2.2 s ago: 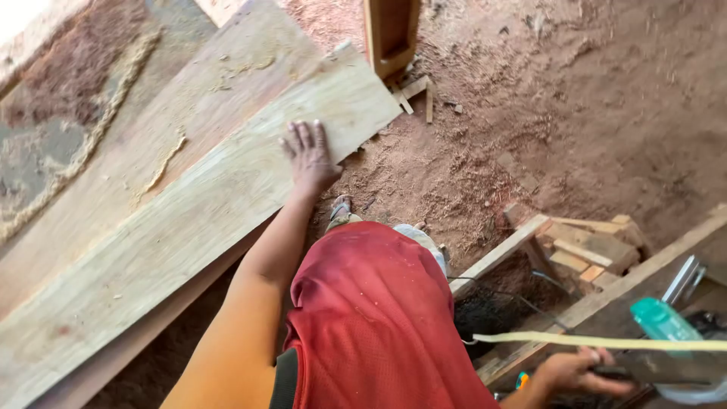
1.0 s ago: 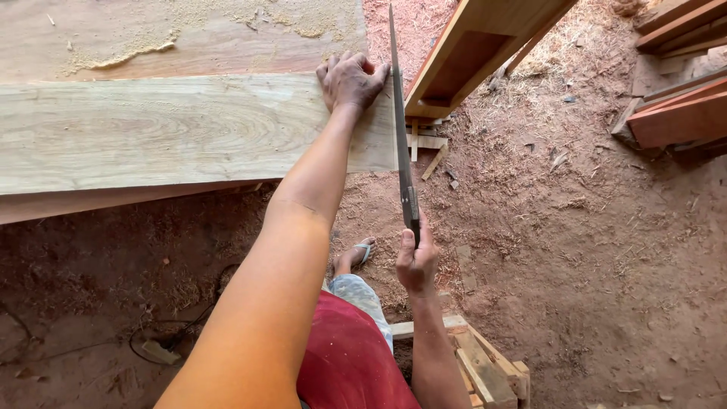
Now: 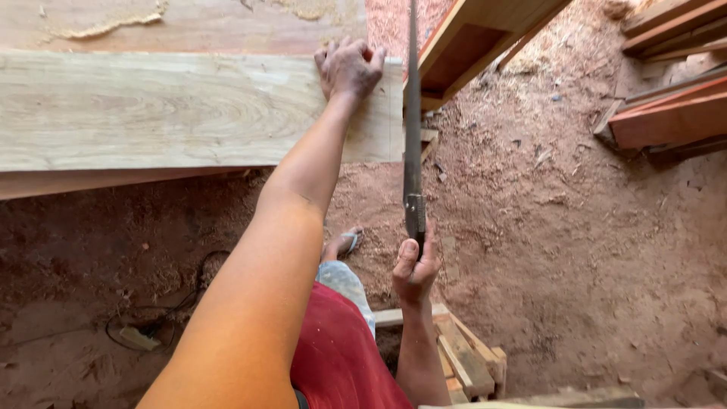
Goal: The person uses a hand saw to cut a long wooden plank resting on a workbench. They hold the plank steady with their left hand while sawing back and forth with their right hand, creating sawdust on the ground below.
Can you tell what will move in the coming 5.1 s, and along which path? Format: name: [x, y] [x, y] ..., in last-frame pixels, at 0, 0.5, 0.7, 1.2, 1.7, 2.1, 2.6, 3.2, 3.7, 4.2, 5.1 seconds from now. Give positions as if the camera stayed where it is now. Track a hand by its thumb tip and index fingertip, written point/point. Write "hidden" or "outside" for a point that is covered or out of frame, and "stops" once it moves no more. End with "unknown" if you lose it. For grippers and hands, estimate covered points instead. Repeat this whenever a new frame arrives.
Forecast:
hand saw with black handle: [413, 131] [407, 143] [401, 145] [396, 169] [391, 170] [392, 142] [394, 143] [392, 151] [391, 91] [391, 137] [385, 80]
long pale wooden plank: [182, 111] [184, 109] [186, 109] [187, 109] [196, 110] [199, 107] [202, 107] [201, 107] [204, 105] [214, 104] [217, 107]
left hand: [384, 50]/[371, 65] [385, 54]/[375, 64] [388, 53]/[373, 63] [389, 51]/[375, 64] [390, 52]/[373, 61] [384, 47]/[372, 59] [388, 50]/[371, 60] [387, 51]/[369, 61] [360, 68]/[342, 38] [369, 64]/[357, 51] [367, 65]/[355, 50]
right hand: [412, 244]/[430, 220] [412, 245]/[427, 223] [408, 244]/[420, 222] [402, 272]/[414, 247] [398, 273]/[410, 250] [400, 245]/[412, 223] [405, 248]/[411, 225] [399, 254]/[408, 232] [404, 184]/[421, 168] [402, 237]/[398, 221] [394, 160]/[397, 142]

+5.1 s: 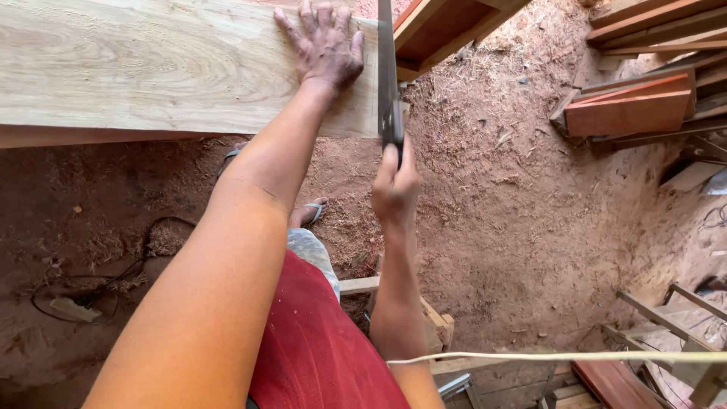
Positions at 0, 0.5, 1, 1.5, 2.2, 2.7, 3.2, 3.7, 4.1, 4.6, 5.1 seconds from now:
hand saw with black handle: [387, 62] [390, 55] [391, 65] [388, 155] [389, 155] [388, 89] [388, 14] [389, 41] [391, 22] [390, 40] [385, 160]
long pale wooden plank: [182, 65] [178, 61] [155, 62] [159, 63] [160, 62] [156, 60] [133, 59] [137, 59] [147, 58] stops
right hand: [390, 152]/[393, 131] [391, 132]/[404, 111] [390, 158]/[386, 143] [391, 267]/[401, 243] [395, 263]/[404, 241] [390, 191]/[391, 171] [392, 107]/[391, 92] [391, 136]/[395, 115] [395, 99]/[395, 80] [390, 128]/[403, 104] [389, 269]/[399, 245]

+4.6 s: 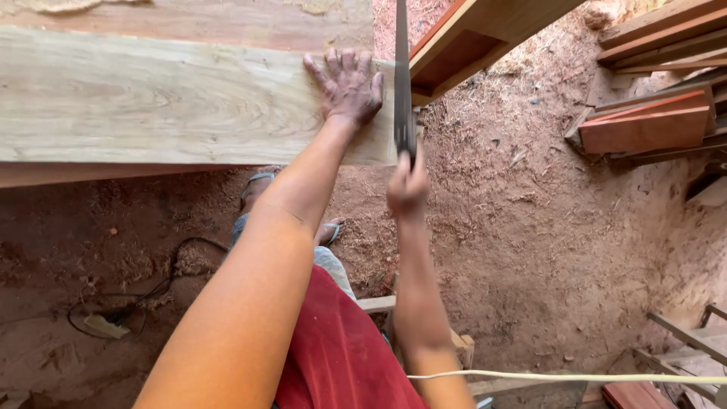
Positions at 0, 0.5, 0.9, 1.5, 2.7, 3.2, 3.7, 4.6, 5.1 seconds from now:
hand saw with black handle: [403, 80] [401, 187] [404, 57] [403, 115] [403, 181] [409, 63] [404, 92] [405, 43] [433, 93]
long pale wooden plank: [187, 103] [188, 104] [187, 104] [191, 103] [199, 102] [204, 104] [203, 104] [191, 105] [130, 98]
left hand: [377, 77]/[363, 61] [379, 79]/[362, 60] [377, 77]/[363, 60] [378, 78]/[366, 59] [377, 79]/[365, 62] [379, 80]/[365, 64] [378, 79]/[364, 60] [371, 80]/[363, 59] [312, 61]/[305, 37]
right hand: [405, 158]/[417, 135] [408, 290]/[416, 267] [408, 120]/[414, 104] [404, 201]/[407, 184] [406, 286]/[416, 264] [413, 116]/[413, 100] [403, 175]/[401, 158] [406, 106]/[411, 90] [414, 166]/[438, 151]

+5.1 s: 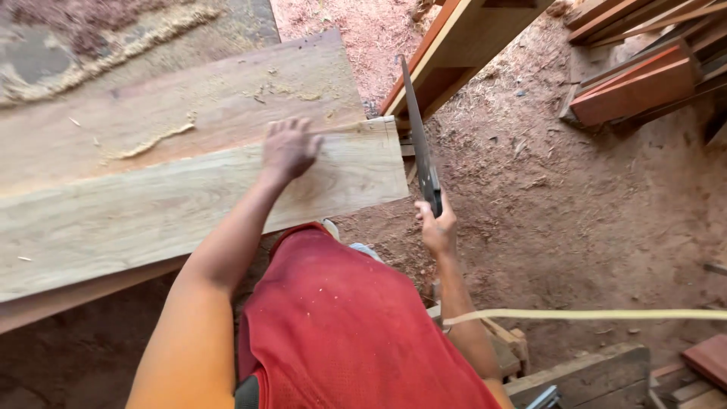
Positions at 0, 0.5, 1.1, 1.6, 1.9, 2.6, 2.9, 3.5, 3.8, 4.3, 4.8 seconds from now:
hand saw with black handle: [419, 142] [412, 172] [430, 178] [465, 173] [443, 158] [439, 173] [436, 174] [442, 226] [435, 176] [440, 207] [450, 249]
long pale wooden plank: [199, 204] [173, 208] [186, 220] [198, 215] [219, 220] [208, 224] [221, 231] [239, 216] [243, 215] [249, 210] [270, 200]
left hand: [321, 140]/[312, 123] [288, 160]/[259, 143] [264, 182]/[238, 172] [259, 183]/[216, 180] [264, 201]/[224, 196] [391, 154]/[385, 146] [385, 155]/[386, 152] [388, 146]/[388, 150] [388, 145]/[385, 160] [389, 144]/[387, 155] [386, 145]/[385, 151]
right hand: [419, 201]/[435, 184] [406, 191]/[421, 182] [423, 214]/[440, 200] [455, 262]/[456, 256] [457, 249]/[464, 226] [451, 256]/[458, 235] [446, 256]/[455, 230] [472, 325]/[466, 297] [454, 256]/[448, 233] [461, 297]/[458, 269] [479, 355]/[476, 324]

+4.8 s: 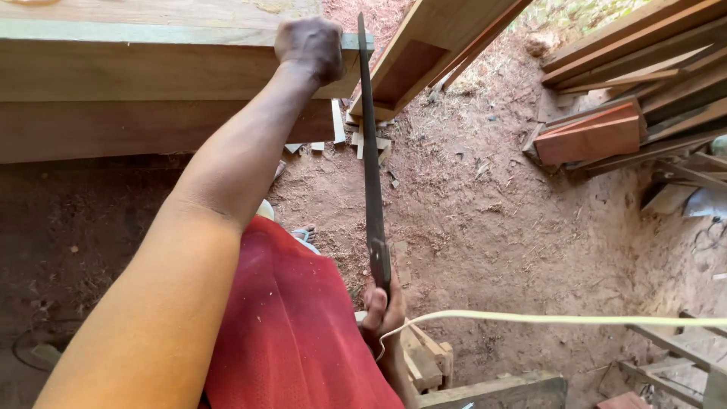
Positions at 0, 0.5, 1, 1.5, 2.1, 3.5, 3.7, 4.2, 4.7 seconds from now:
hand saw with black handle: [371, 165] [371, 124] [371, 65] [369, 54] [370, 46] [371, 125] [370, 156] [374, 157] [410, 120]
long pale wooden plank: [170, 64] [171, 61] [176, 61] [181, 62] [172, 69] [178, 72] [184, 70] [194, 65] [197, 61]
left hand: [327, 45]/[325, 54] [329, 50]/[331, 48] [328, 41]/[324, 54] [324, 50]/[323, 57] [328, 55]/[330, 52] [326, 56]/[324, 67] [328, 57]/[324, 63] [345, 66]/[327, 52] [327, 54]/[320, 43]
right hand: [378, 290]/[384, 262] [374, 239]/[384, 210] [373, 146]/[366, 133] [369, 115]/[380, 92] [374, 100]/[371, 80] [379, 220]/[388, 194] [383, 283]/[391, 254] [383, 279]/[394, 250] [415, 210]/[425, 184]

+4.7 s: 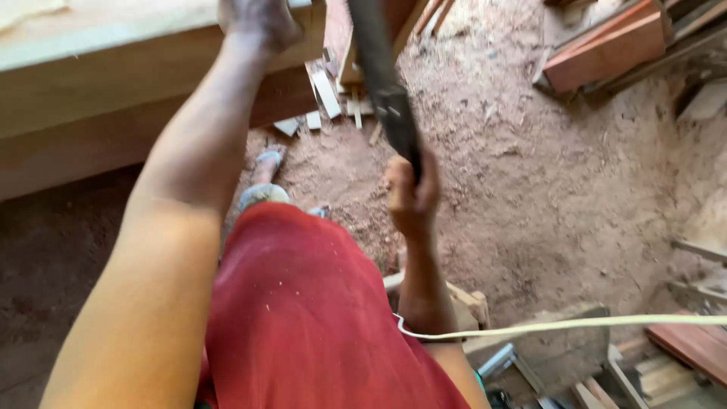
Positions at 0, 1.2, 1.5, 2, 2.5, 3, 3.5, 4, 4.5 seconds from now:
hand saw with black handle: [379, 68] [361, 90] [373, 84] [409, 61] [342, 74] [331, 41] [354, 80] [414, 158] [373, 81]
long pale wooden plank: [157, 57] [130, 77] [129, 70] [144, 62] [146, 54] [143, 64] [103, 65] [68, 61] [111, 52]
left hand: [287, 18]/[278, 8] [256, 24]/[253, 33] [249, 17]/[253, 35] [254, 24]/[255, 24] [259, 28]/[253, 21] [255, 17]/[256, 20] [263, 22]/[246, 1] outside/[199, 7] outside
right hand: [404, 164]/[410, 135] [415, 165]/[403, 181] [435, 156]/[416, 144] [454, 151]/[440, 142] [367, 176]/[378, 152] [352, 120]/[359, 95] [384, 185]/[397, 160] [417, 236]/[432, 215] [389, 181]/[399, 166]

